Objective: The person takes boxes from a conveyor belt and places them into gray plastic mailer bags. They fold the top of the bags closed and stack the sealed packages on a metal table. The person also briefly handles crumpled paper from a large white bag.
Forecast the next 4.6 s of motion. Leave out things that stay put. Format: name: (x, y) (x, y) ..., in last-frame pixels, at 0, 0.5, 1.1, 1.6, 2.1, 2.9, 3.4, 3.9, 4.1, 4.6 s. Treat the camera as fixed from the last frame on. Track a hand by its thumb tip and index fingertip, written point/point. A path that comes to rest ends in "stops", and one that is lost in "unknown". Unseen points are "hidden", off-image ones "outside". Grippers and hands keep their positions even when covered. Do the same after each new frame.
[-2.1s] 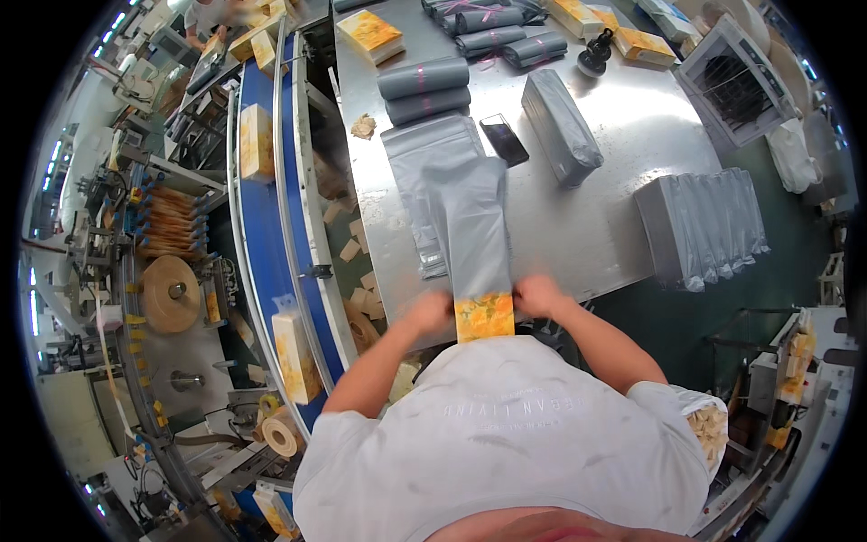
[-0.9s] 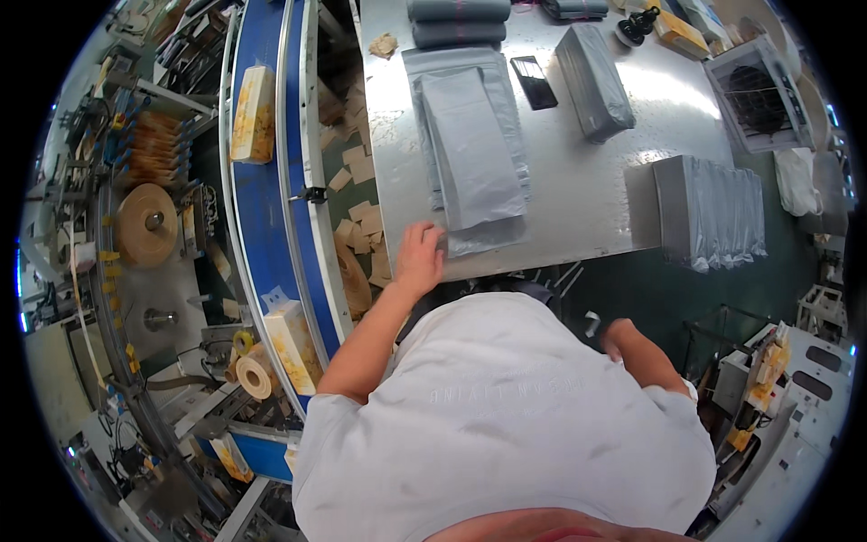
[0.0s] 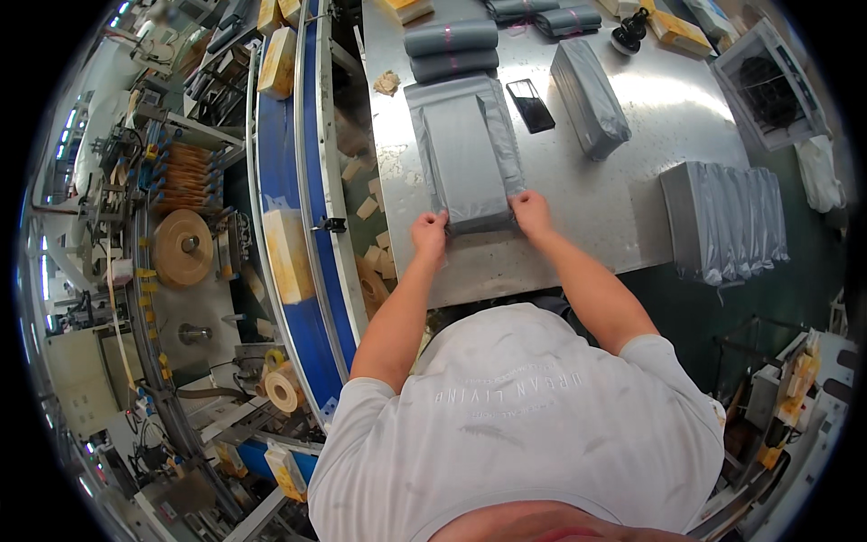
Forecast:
gray plastic mailer bag: (467, 160) (533, 187) (659, 216) (666, 212) (663, 213) (664, 215) (670, 223) stops
yellow floral box: hidden hidden hidden hidden hidden hidden (322, 400) (322, 400) (322, 400) (287, 298)
left hand: (442, 210)/(441, 219) (502, 268)/(508, 243) (464, 263)/(465, 256) (415, 287)/(415, 283) (428, 282)/(429, 277) (463, 277)/(464, 271) (451, 284)/(451, 277) (396, 299)/(392, 291) (315, 346)/(295, 342) (298, 304)/(269, 298)
right hand: (510, 196)/(515, 204) (567, 233)/(573, 213) (579, 235)/(584, 217) (663, 222)/(694, 203) (658, 221)/(689, 201) (668, 229)/(691, 207) (599, 126)/(622, 104) (604, 120)/(637, 106) (577, 168)/(590, 145) (511, 256)/(508, 242)

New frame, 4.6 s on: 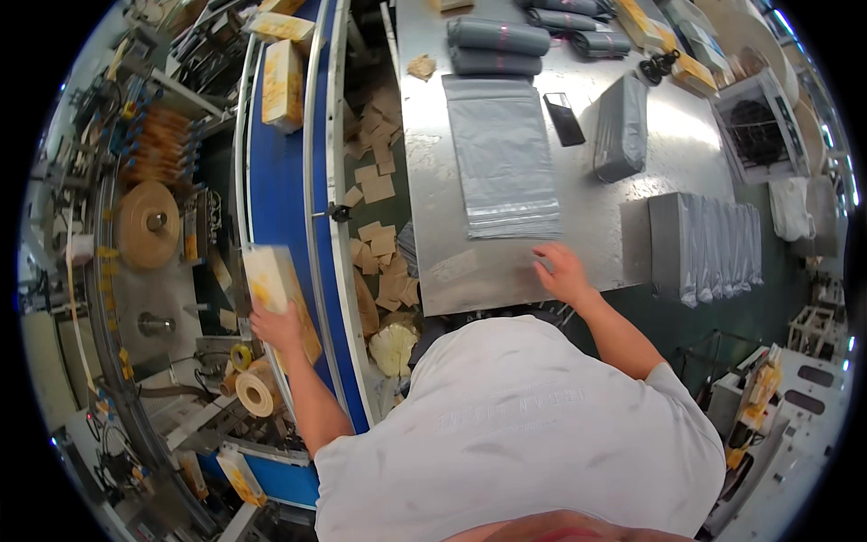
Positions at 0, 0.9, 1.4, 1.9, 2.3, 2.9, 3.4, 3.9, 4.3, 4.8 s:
yellow floral box: (280, 298) (511, 257) (519, 247) (511, 234) (511, 234) hidden hidden hidden hidden hidden
gray plastic mailer bag: (501, 157) (496, 134) (508, 137) (521, 131) (496, 205) (501, 169) (506, 176) (507, 173) (509, 161) (510, 153)
left hand: (289, 305)/(256, 297) (493, 207)/(485, 174) (512, 224)/(500, 205) (491, 193)/(489, 189) (475, 289)/(471, 284) (467, 274)/(463, 272) (473, 272)/(472, 269) (477, 260)/(490, 252) (477, 233)/(472, 234) (504, 220)/(481, 192)
right hand: (537, 265)/(535, 251) (535, 206)/(524, 182) (552, 205)/(549, 186) (549, 212)/(548, 211) (541, 292)/(539, 291) (496, 281)/(492, 264) (512, 291)/(515, 286) (575, 255)/(565, 245) (548, 225)/(548, 227) (520, 207)/(532, 193)

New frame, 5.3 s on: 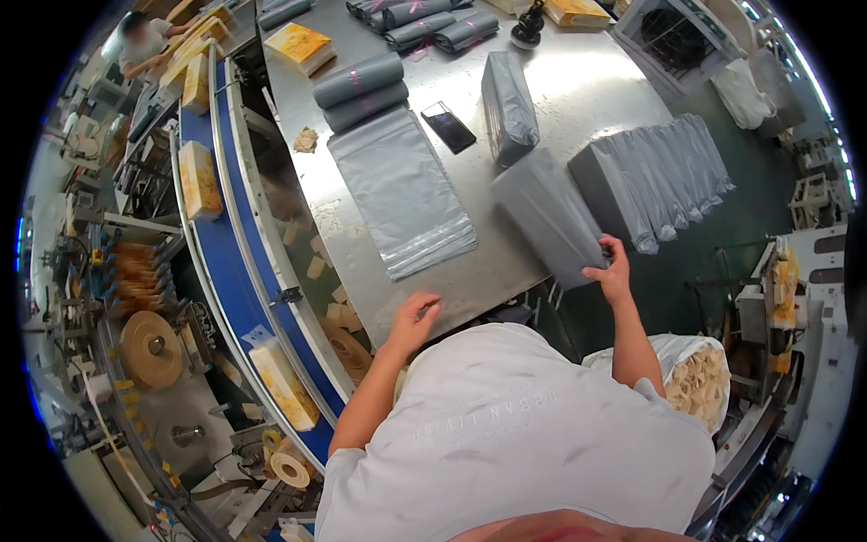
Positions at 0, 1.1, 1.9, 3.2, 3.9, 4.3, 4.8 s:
gray plastic mailer bag: (551, 217) (587, 208) stops
yellow floral box: hidden (336, 439) (441, 265) (440, 271) hidden hidden hidden
gray plastic mailer bag: (402, 192) (402, 192) (402, 192) (388, 173) (419, 212) stops
left hand: (438, 309)/(439, 300) (340, 439)/(320, 447) (414, 259)/(393, 241) (391, 246)/(387, 241) (418, 304)/(409, 304) (420, 304)/(419, 300) (429, 305)/(427, 301)
right hand: (583, 273)/(598, 240) (538, 240)/(548, 219) (452, 263)/(448, 235) (454, 225)/(457, 224) (479, 301)/(478, 295) (425, 305)/(422, 300) (465, 301)/(459, 291)

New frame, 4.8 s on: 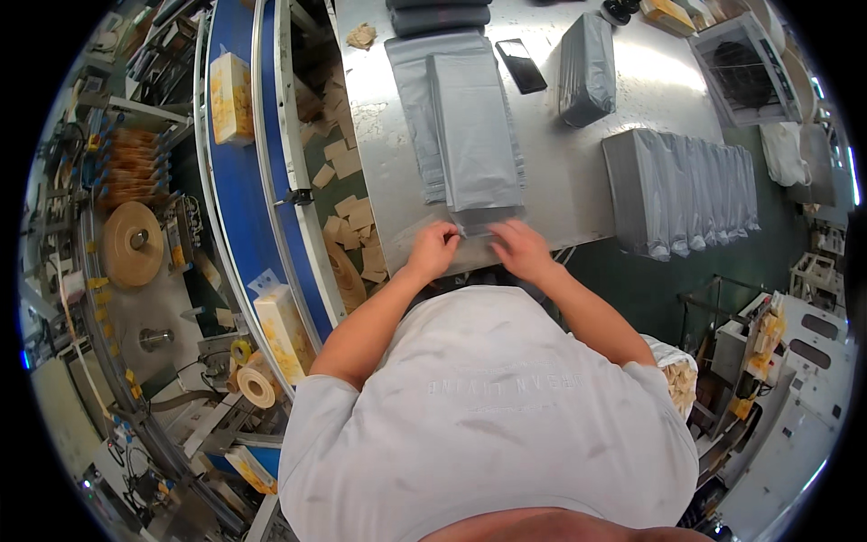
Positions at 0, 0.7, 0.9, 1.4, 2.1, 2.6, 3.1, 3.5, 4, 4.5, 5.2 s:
gray plastic mailer bag: (475, 138) (476, 143) (475, 145) (477, 142) (468, 117) (519, 153) (613, 196) stops
yellow floral box: hidden hidden hidden hidden (278, 486) (278, 486) (278, 486) (278, 486) (212, 241) (496, 198) (495, 207)
gray plastic mailer bag: hidden hidden hidden hidden hidden (450, 106) (450, 106) (450, 106) (450, 106) (450, 106) (467, 76)
left hand: (456, 238)/(455, 234) (471, 241)/(467, 238) (464, 244)/(460, 241) (453, 229)/(467, 221) (439, 161)/(436, 172) (489, 229)/(498, 202) (451, 245)/(453, 239) (298, 294)/(274, 285) (247, 241)/(219, 243) (468, 202)/(442, 167) (478, 153)/(460, 131)
right hand: (498, 244)/(496, 233) (488, 240)/(494, 238) (514, 242)/(518, 247) (566, 227)/(550, 208) (510, 156)/(514, 163) (556, 193)/(556, 179) (573, 223)/(590, 200) (536, 229)/(550, 197) (539, 220)/(545, 196) (507, 189)/(512, 170) (515, 168)/(498, 130)

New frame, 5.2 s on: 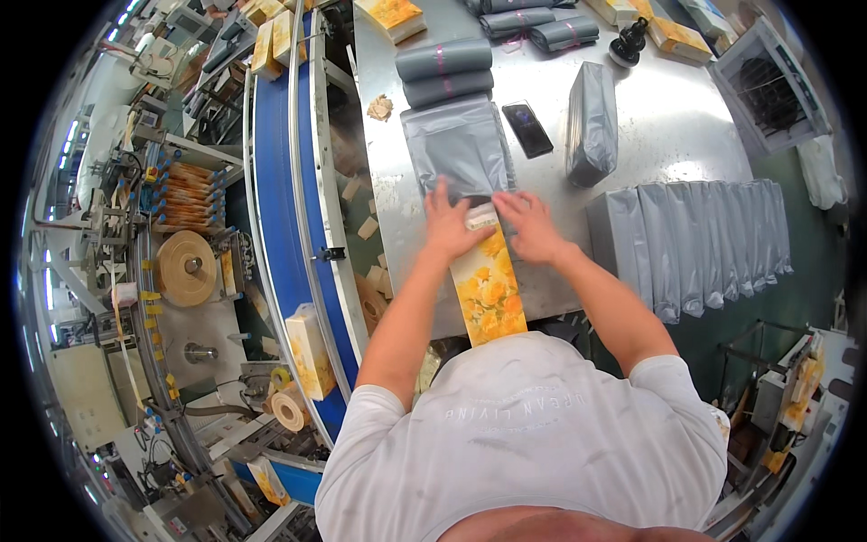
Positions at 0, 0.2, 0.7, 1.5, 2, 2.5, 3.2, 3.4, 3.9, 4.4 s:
gray plastic mailer bag: (459, 150) (455, 159) (468, 169) (484, 200) (485, 211) (479, 202) (482, 183) (490, 192) (588, 256) (588, 256)
left hand: (479, 222)/(462, 202) (461, 225)/(445, 214) (442, 232)/(438, 226) (457, 294)/(455, 292) (456, 305)/(456, 295) (452, 287)/(463, 277) (463, 235)/(451, 221) (483, 274)/(473, 240) (481, 316)/(485, 308) (335, 335)/(321, 325)
right hand: (515, 235)/(496, 199) (522, 246)/(505, 218) (513, 241)/(519, 242) (488, 287)/(485, 275) (534, 342)/(536, 337) (535, 283)/(512, 279) (500, 228)/(513, 221) (521, 231)/(519, 230) (542, 323)/(551, 294) (546, 281)/(558, 253)

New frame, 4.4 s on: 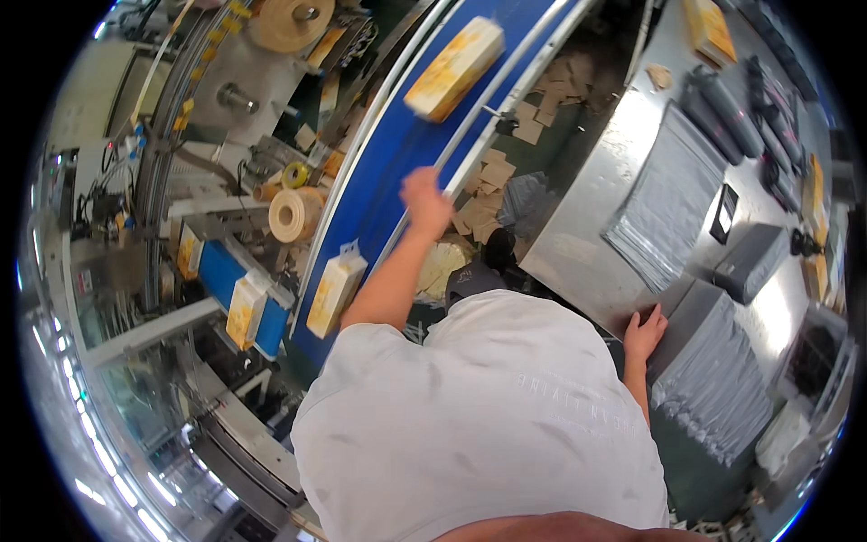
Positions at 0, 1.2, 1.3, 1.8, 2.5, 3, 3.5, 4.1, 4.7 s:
yellow floral box: (336, 293) (627, 269) (620, 266) (617, 275) (601, 269) hidden hidden hidden hidden
gray plastic mailer bag: (667, 199) (667, 199) (667, 199) (703, 191) (686, 201) (665, 222) (667, 223) (661, 229) (674, 214)
left hand: (441, 192)/(436, 172) (618, 236)/(623, 202) (635, 219)/(630, 180) (644, 237)/(661, 218) (612, 207)/(609, 200) (573, 254)/(571, 251) (570, 262)/(572, 257) (570, 251)/(588, 245) (605, 238)/(607, 234)
right hand: (636, 314)/(660, 305) (632, 273)/(648, 258) (628, 277)/(641, 261) (655, 269)/(674, 237) (642, 271)/(640, 275) (619, 322)/(616, 321) (582, 268)/(584, 261) (571, 407)/(573, 404) (649, 286)/(647, 289)

